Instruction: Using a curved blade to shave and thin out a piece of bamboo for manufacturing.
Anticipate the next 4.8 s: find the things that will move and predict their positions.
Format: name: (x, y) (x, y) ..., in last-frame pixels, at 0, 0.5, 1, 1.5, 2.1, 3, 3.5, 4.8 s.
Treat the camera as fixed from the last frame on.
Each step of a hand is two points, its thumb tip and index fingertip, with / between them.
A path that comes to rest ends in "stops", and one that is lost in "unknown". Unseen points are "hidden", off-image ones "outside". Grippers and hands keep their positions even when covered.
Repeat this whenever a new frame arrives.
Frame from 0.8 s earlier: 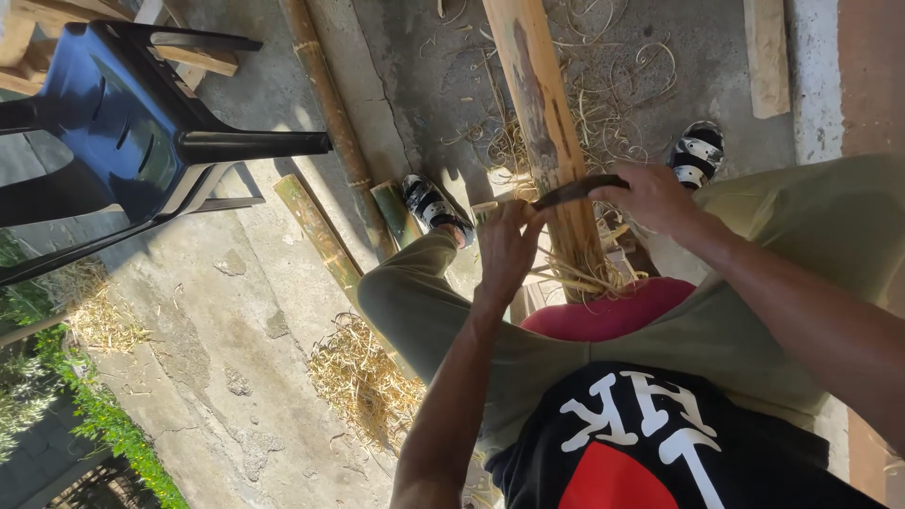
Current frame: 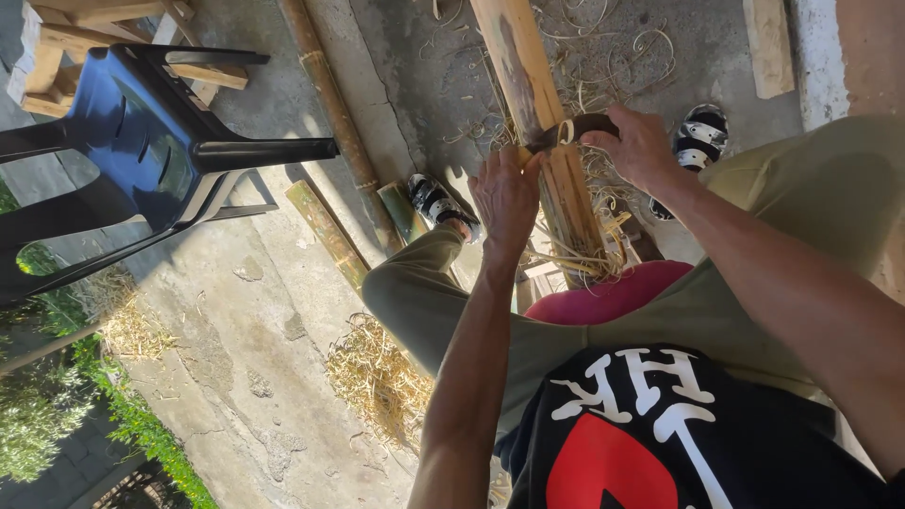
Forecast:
curved dark blade with wooden handle: (561, 133) (561, 160) (530, 42) (570, 135) (554, 85) (606, 253) (570, 180) (577, 174)
left hand: (543, 157)/(520, 159) (542, 193)/(519, 187) (511, 69)/(486, 69) (555, 162)/(531, 159) (534, 113)/(511, 113) (588, 272)/(567, 270) (551, 207)/(533, 203) (560, 197)/(540, 190)
right hand: (581, 141)/(601, 131) (584, 165)/(601, 163) (551, 51)/(573, 37) (589, 144)/(609, 140) (576, 91)/(592, 84) (627, 247)/(633, 238) (596, 182)/(616, 175) (606, 177)/(632, 174)

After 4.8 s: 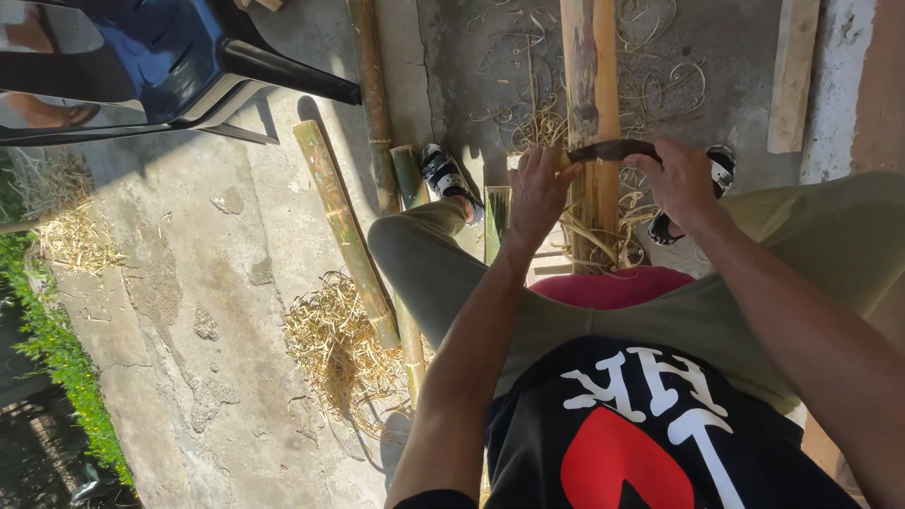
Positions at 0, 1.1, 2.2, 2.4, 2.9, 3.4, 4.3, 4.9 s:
curved dark blade with wooden handle: (600, 151) (591, 235) (571, 164) (576, 233) (566, 175) (562, 140) (566, 244) (575, 211)
left hand: (580, 167)/(561, 158) (568, 247)/(553, 245) (555, 180)/(540, 169) (554, 242)/(536, 235) (546, 187)/(532, 186) (543, 153)/(529, 146) (552, 254)/(538, 250) (553, 227)/(538, 228)
right hand: (626, 161)/(648, 166) (623, 247)/(647, 248) (603, 173)/(633, 178) (602, 252)/(629, 254) (593, 191)/(620, 198) (584, 152)/(612, 154) (592, 254)/(621, 252) (602, 222)/(627, 220)

